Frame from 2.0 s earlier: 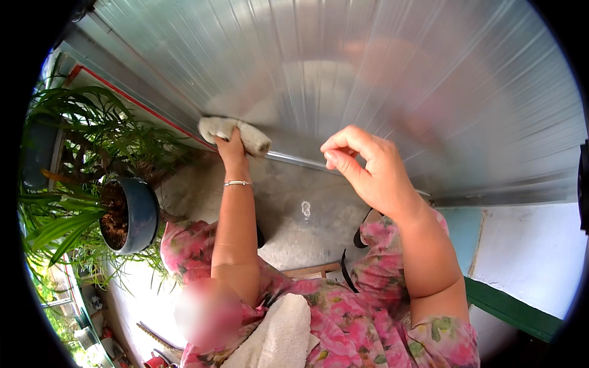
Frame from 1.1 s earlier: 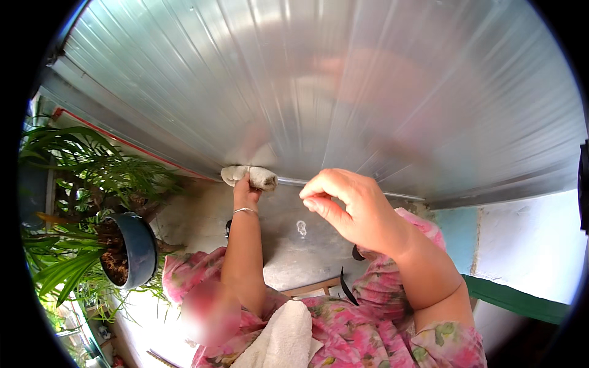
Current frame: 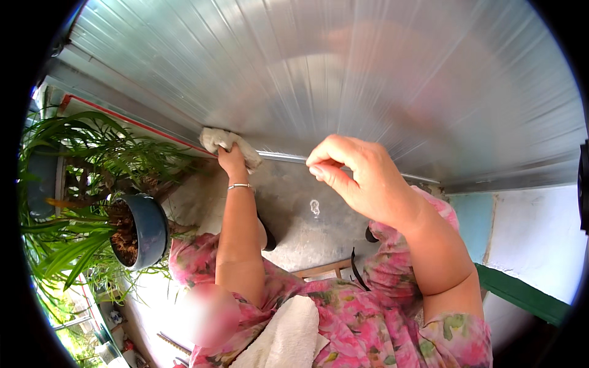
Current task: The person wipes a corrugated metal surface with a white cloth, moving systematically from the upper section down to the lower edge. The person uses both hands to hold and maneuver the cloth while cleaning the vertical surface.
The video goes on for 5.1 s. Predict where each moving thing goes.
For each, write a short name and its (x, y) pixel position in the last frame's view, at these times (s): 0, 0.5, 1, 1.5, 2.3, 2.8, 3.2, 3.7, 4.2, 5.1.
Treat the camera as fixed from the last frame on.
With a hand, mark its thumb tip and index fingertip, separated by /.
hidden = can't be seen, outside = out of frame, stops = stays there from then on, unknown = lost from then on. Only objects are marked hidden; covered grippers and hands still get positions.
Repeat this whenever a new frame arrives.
off-white cleaning cloth: (231, 145) (258, 163) (261, 148) (153, 68) (275, 162) (279, 160) (262, 120) (221, 83) (278, 153) (292, 151)
left hand: (233, 140)/(224, 140) (259, 158)/(261, 156) (256, 142)/(259, 138) (145, 54)/(129, 53) (278, 156)/(269, 155) (281, 155)/(285, 153) (252, 111)/(253, 105) (217, 69)/(195, 69) (288, 148)/(272, 150) (295, 145)/(294, 142)
right hand: (319, 166)/(322, 163) (313, 181)/(319, 175) (320, 167)/(326, 163) (332, 149)/(337, 148) (346, 171)/(349, 165) (342, 163)/(349, 159) (351, 138)/(354, 136) (354, 138)/(354, 137) (354, 156)/(357, 153) (364, 144)/(369, 141)

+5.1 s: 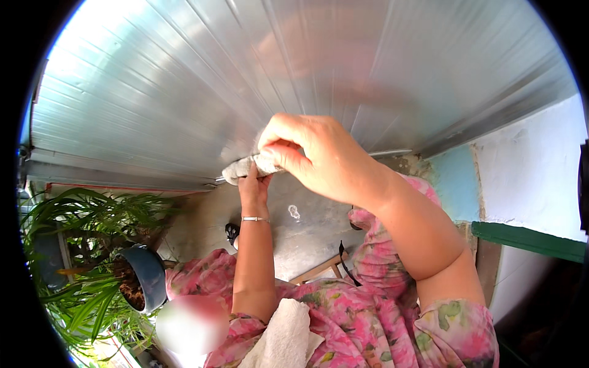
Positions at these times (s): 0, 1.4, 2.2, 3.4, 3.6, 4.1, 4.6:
off-white cleaning cloth: (252, 167) (256, 175) (252, 159) (261, 172) (260, 173) (260, 174) (185, 126)
left hand: (253, 161)/(252, 158) (275, 163)/(274, 163) (249, 157)/(250, 152) (285, 157)/(281, 155) (290, 158)/(288, 156) (279, 163)/(279, 159) (170, 128)/(171, 112)
right hand: (270, 149)/(275, 144) (279, 154)/(282, 151) (278, 133)/(282, 134) (296, 140)/(302, 136) (292, 144)/(298, 139) (284, 139)/(291, 136) (295, 110)/(299, 113)

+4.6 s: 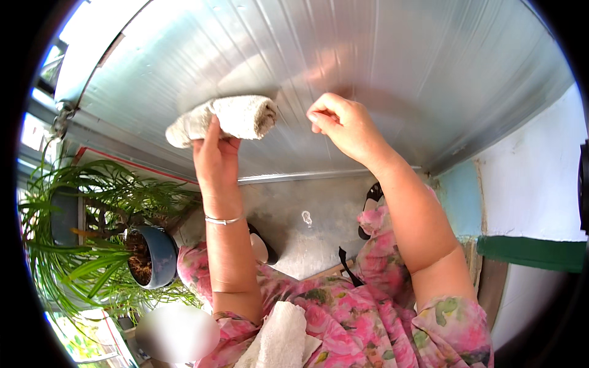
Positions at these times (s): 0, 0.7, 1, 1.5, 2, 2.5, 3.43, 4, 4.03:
off-white cleaning cloth: (223, 120) (248, 138) (227, 132) (227, 154) (216, 166) (234, 162) (218, 166) (76, 110) (75, 106)
left hand: (211, 119)/(212, 107) (267, 151)/(243, 136) (250, 170)/(224, 146) (224, 195)/(191, 170) (220, 204)/(202, 174) (215, 179)/(225, 181) (230, 191)/(232, 175) (230, 186)/(226, 163) (234, 188)/(230, 166)
right hand: (312, 115)/(314, 118) (270, 158)/(260, 133) (248, 172)/(248, 131) (246, 150)/(243, 133) (225, 181)/(227, 150) (232, 166)/(233, 139) (239, 182)/(219, 152) (93, 91)/(58, 106) (93, 88)/(60, 105)

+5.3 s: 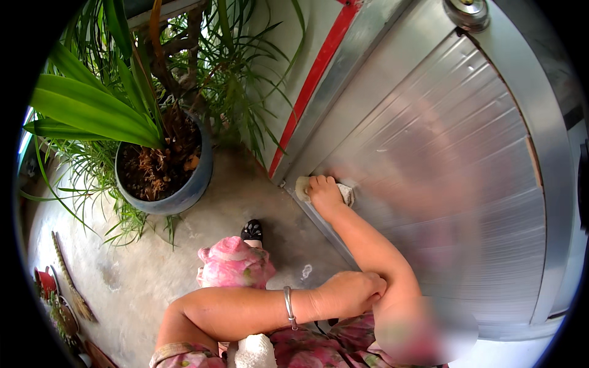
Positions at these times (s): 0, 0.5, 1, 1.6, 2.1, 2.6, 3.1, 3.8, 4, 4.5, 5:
off-white cleaning cloth: (322, 190) (392, 110) (390, 77) (323, 163) (304, 192) (339, 177) (437, 114) (317, 197) (316, 206) (366, 187) (417, 174)
left hand: (375, 298)/(373, 297) (372, 281)/(370, 280) (373, 288)/(370, 286) (362, 305)/(360, 301) (349, 300)/(348, 294) (350, 288)/(351, 283) (340, 279)/(345, 274) (339, 300)/(336, 297) (340, 301)/(337, 299) (340, 287)/(342, 284) (331, 290)/(334, 285)
right hand: (317, 197)/(314, 191) (393, 114)/(380, 92) (398, 88)/(386, 65) (317, 169)/(312, 159) (300, 198)/(296, 190) (335, 181)/(331, 173) (442, 132)/(437, 103) (312, 201)/(310, 195) (312, 210)/(309, 204) (369, 195)/(360, 179) (430, 187)/(422, 165)

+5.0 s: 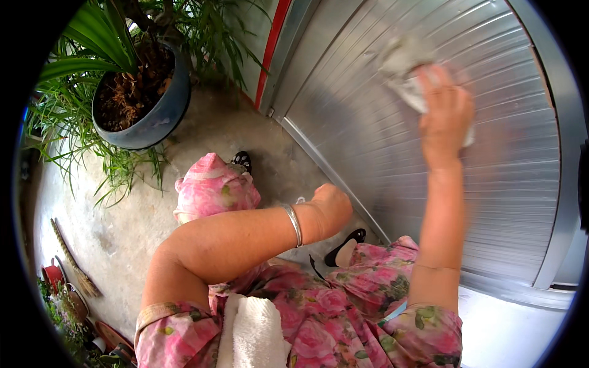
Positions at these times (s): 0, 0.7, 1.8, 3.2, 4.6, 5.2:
off-white cleaning cloth: (419, 85) (326, 155) (438, 103) (361, 127) (329, 160) (488, 135)
left hand: (326, 220)/(329, 215) (330, 241)/(327, 237) (324, 226)/(326, 223) (323, 238)/(326, 232) (321, 246)/(324, 234) (320, 227)/(321, 224)
right hand: (434, 102)/(424, 73) (320, 160)/(318, 154) (457, 130)/(447, 94) (364, 136)/(355, 121) (325, 166)/(321, 157) (494, 164)/(501, 132)

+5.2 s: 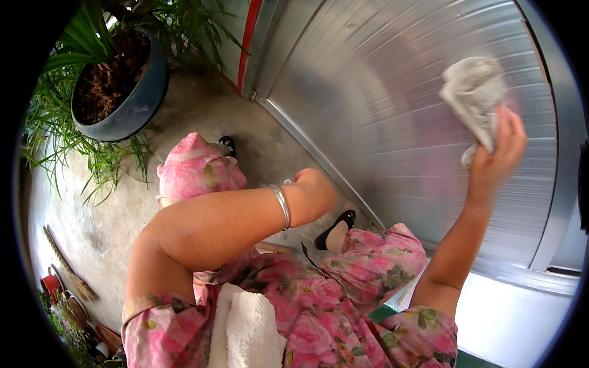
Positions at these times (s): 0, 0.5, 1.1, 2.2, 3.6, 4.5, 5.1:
off-white cleaning cloth: (477, 107) (360, 132) (324, 159) (379, 103) (463, 53) (310, 136) (347, 157)
left hand: (305, 207)/(307, 205) (303, 218)/(306, 213) (303, 230)/(311, 216) (302, 218)/(306, 212) (303, 221)/(308, 213) (311, 237)/(314, 223) (306, 222)/(308, 216)
right hand: (485, 138)/(491, 103) (360, 138)/(351, 123) (316, 162)/(316, 157) (390, 115)/(382, 94) (484, 78)/(470, 37) (303, 140)/(300, 134) (346, 161)/(340, 150)

